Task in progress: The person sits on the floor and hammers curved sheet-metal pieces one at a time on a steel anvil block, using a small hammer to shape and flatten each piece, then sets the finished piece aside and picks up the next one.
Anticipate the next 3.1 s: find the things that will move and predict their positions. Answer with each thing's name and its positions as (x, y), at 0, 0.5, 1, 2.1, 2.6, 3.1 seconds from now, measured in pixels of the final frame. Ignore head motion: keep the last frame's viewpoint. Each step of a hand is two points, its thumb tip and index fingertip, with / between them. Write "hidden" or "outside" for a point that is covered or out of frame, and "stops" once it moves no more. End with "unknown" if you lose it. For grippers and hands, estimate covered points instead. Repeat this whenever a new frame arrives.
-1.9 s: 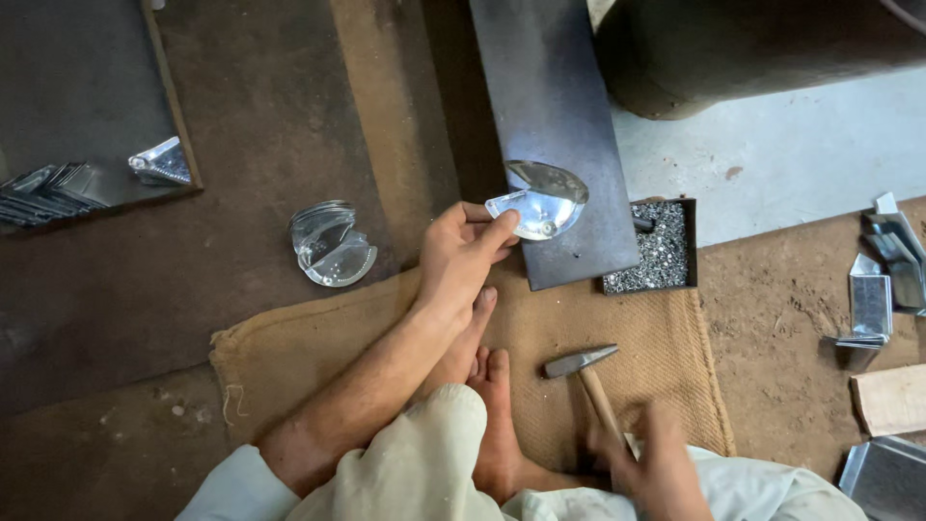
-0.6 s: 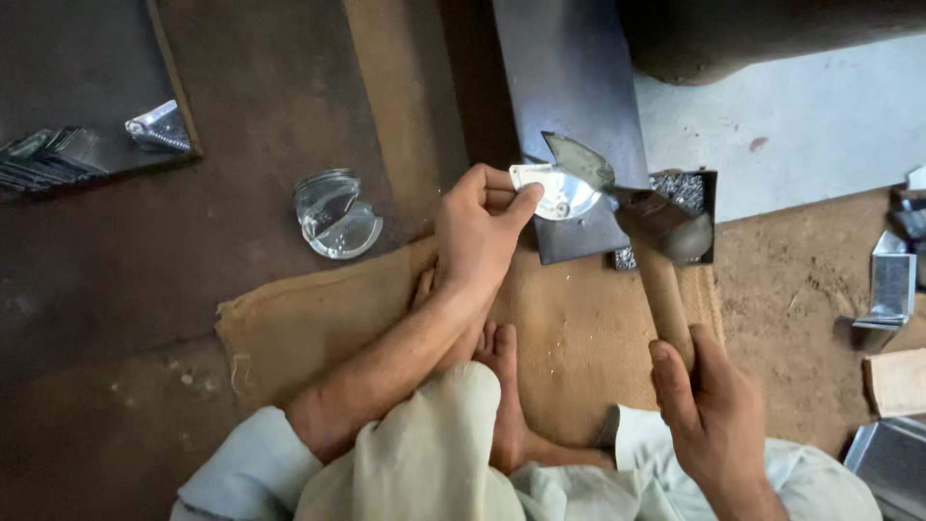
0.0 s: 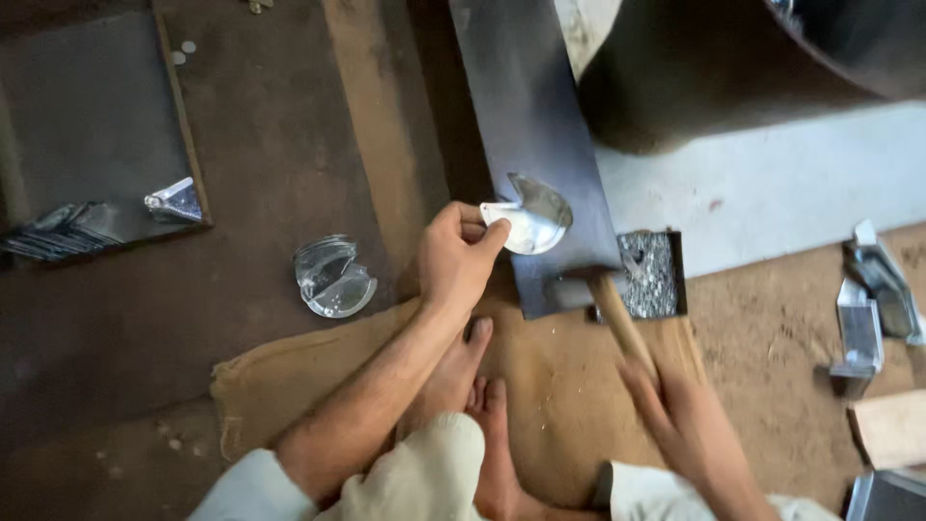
small wooden-handled hammer: (619, 321) (588, 440) (588, 440) (626, 368) (621, 311) (674, 346)
curved folded sheet-metal piece: (530, 217) (524, 243) (509, 200) (565, 241) (566, 248) (568, 252)
left hand: (503, 222)/(489, 221) (499, 248)/(490, 240) (478, 223)/(473, 216) (532, 247)/(522, 250) (535, 254)/(526, 254) (538, 254)/(527, 258)
right hand: (633, 388)/(648, 400) (572, 337)/(586, 327) (573, 287)/(577, 279) (639, 444)/(629, 452) (636, 390)/(635, 403) (634, 406)/(647, 407)

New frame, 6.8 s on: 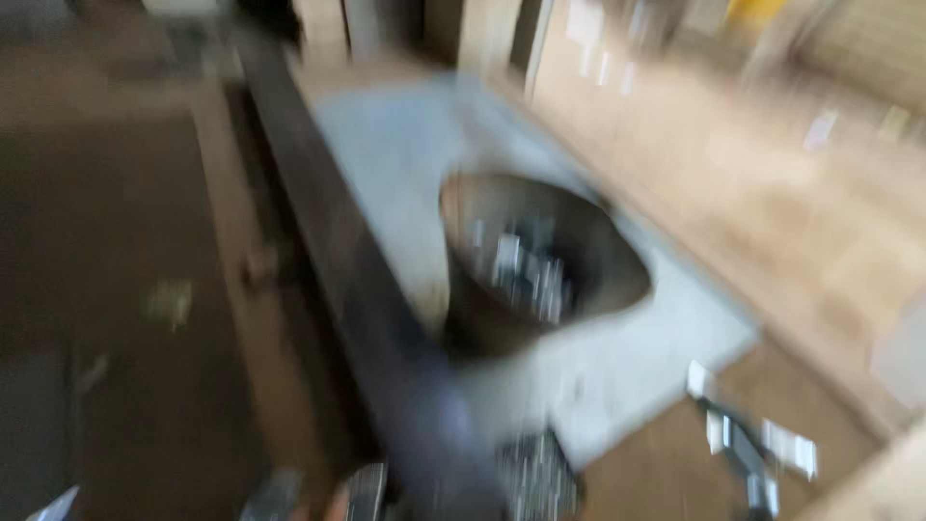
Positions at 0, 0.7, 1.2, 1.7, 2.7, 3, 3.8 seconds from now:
curved folded sheet-metal piece: (368, 492) outside outside outside outside outside outside
left hand: (340, 479)/(339, 478) outside outside outside (402, 520)/outside (405, 520)/outside (415, 509)/(406, 512)
right hand: (440, 462)/(414, 451) outside outside outside outside outside outside

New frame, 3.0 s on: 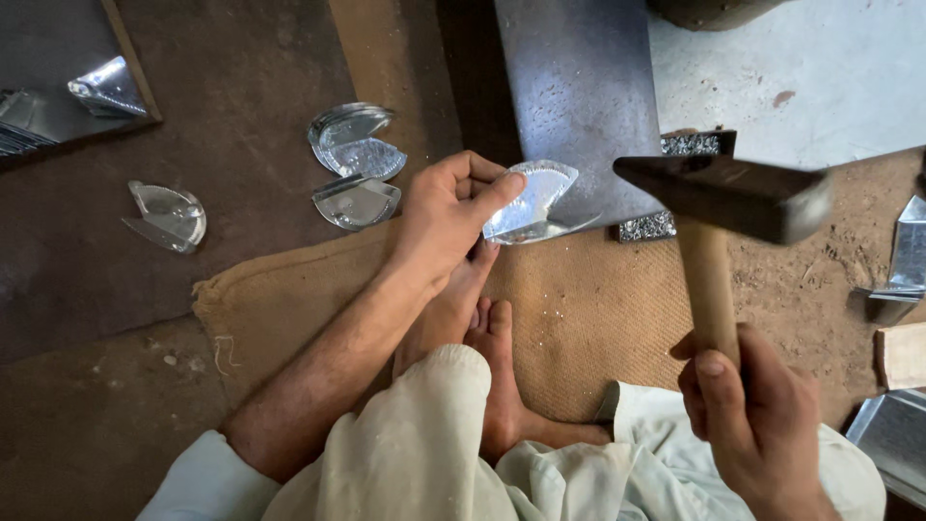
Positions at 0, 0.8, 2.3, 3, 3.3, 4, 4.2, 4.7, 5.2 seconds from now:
small wooden-handled hammer: (706, 260) (723, 248) (597, 343) (619, 237) (730, 258) (610, 362) (610, 362) (610, 362) (630, 351)
curved folded sheet-metal piece: (532, 204) (534, 197) (555, 132) (557, 143) (560, 144) (599, 143) (585, 162) (519, 58) (591, 134)
left hand: (517, 180)/(511, 183) (529, 171)/(514, 172) (514, 158)/(508, 161) (522, 161)/(511, 169) (525, 159)/(510, 166) (582, 150)/(548, 112) (546, 152)/(529, 146) (487, 118)/(479, 116) (547, 149)/(537, 152)
right hand: (699, 341)/(680, 347) (701, 340)/(710, 348) (598, 393)/(624, 360) (637, 335)/(641, 365) (658, 351)/(672, 349) (663, 356)/(649, 366) (595, 336)/(592, 334) (564, 205)/(591, 174) (632, 419)/(625, 401)

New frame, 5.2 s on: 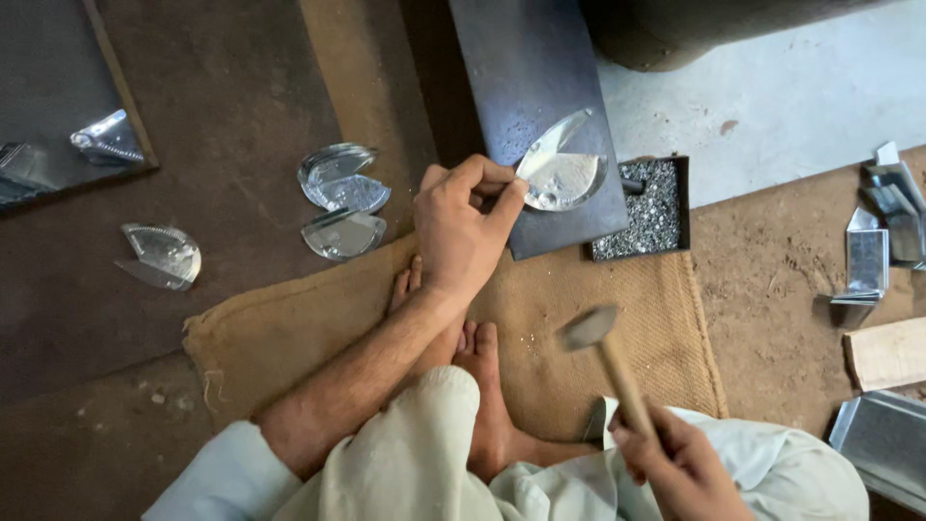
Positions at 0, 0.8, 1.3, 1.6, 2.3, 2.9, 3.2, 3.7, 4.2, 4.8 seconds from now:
small wooden-handled hammer: (616, 369) (601, 263) (822, 399) (612, 338) (582, 331) (582, 331) (582, 331) (582, 331) (582, 331) (627, 295)
curved folded sheet-metal piece: (560, 168) (569, 180) (567, 182) (540, 195) (149, 255) stops
curved folded sheet-metal piece: (344, 233) (344, 233) (344, 233) (344, 233) (344, 233) (344, 233) (339, 222) (451, 212) (459, 213) (501, 236)
left hand: (522, 182)/(513, 185) (528, 195)/(516, 197) (528, 199)/(518, 199) (496, 200)/(488, 194) (203, 292)/(187, 284) (313, 227)/(303, 214) (296, 242)/(283, 234) (427, 178)/(422, 175) (438, 195)/(440, 192) (479, 217)/(479, 215)
right hand: (624, 437)/(617, 421) (628, 329)/(638, 341) (634, 334)/(645, 341) (605, 374)/(613, 391) (625, 215)/(630, 220) (703, 216)/(699, 212) (586, 234)/(581, 229) (556, 269)/(575, 256) (595, 329)/(609, 329) (641, 367)/(645, 381)

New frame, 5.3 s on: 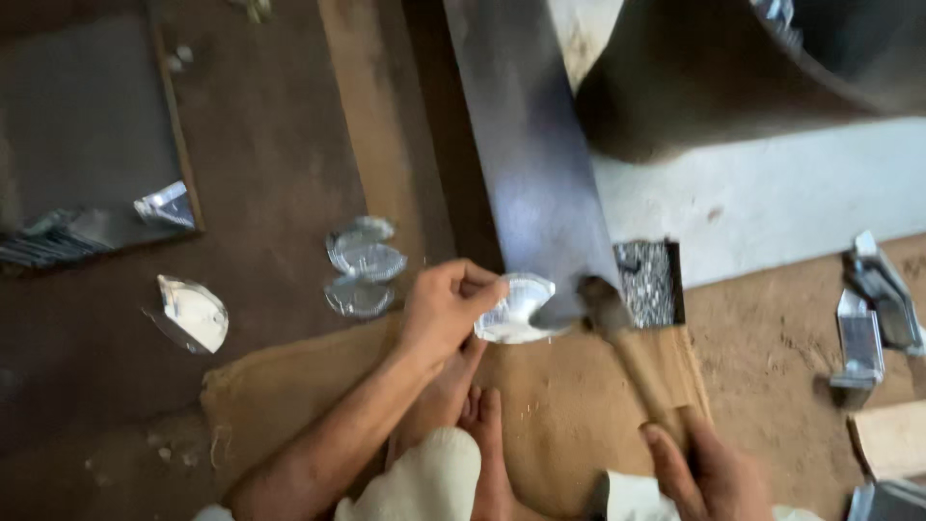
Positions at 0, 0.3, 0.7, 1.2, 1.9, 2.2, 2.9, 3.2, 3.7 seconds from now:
small wooden-handled hammer: (634, 355) (795, 460) (601, 440) (595, 433) (595, 433) (618, 439) (623, 334) (652, 365) (598, 311)
curved folded sheet-metal piece: (515, 310) (514, 305) (522, 329) (487, 236) (529, 252) (537, 250) (536, 257) (537, 254) (538, 250)
left hand: (503, 287)/(500, 286) (505, 282)/(500, 281) (519, 304)/(510, 289) (458, 246)/(455, 244) (500, 271)/(497, 265) (509, 269)/(504, 263) (513, 274)/(491, 280) (515, 266)/(498, 271) (514, 270)/(494, 270)
right hand: (646, 424)/(653, 420) (635, 413)/(646, 403) (636, 456)/(648, 454) (592, 389)/(590, 377) (601, 455)/(619, 419) (624, 489)/(632, 480) (633, 390)/(633, 406) (633, 404)/(639, 404) (625, 387)/(628, 398)

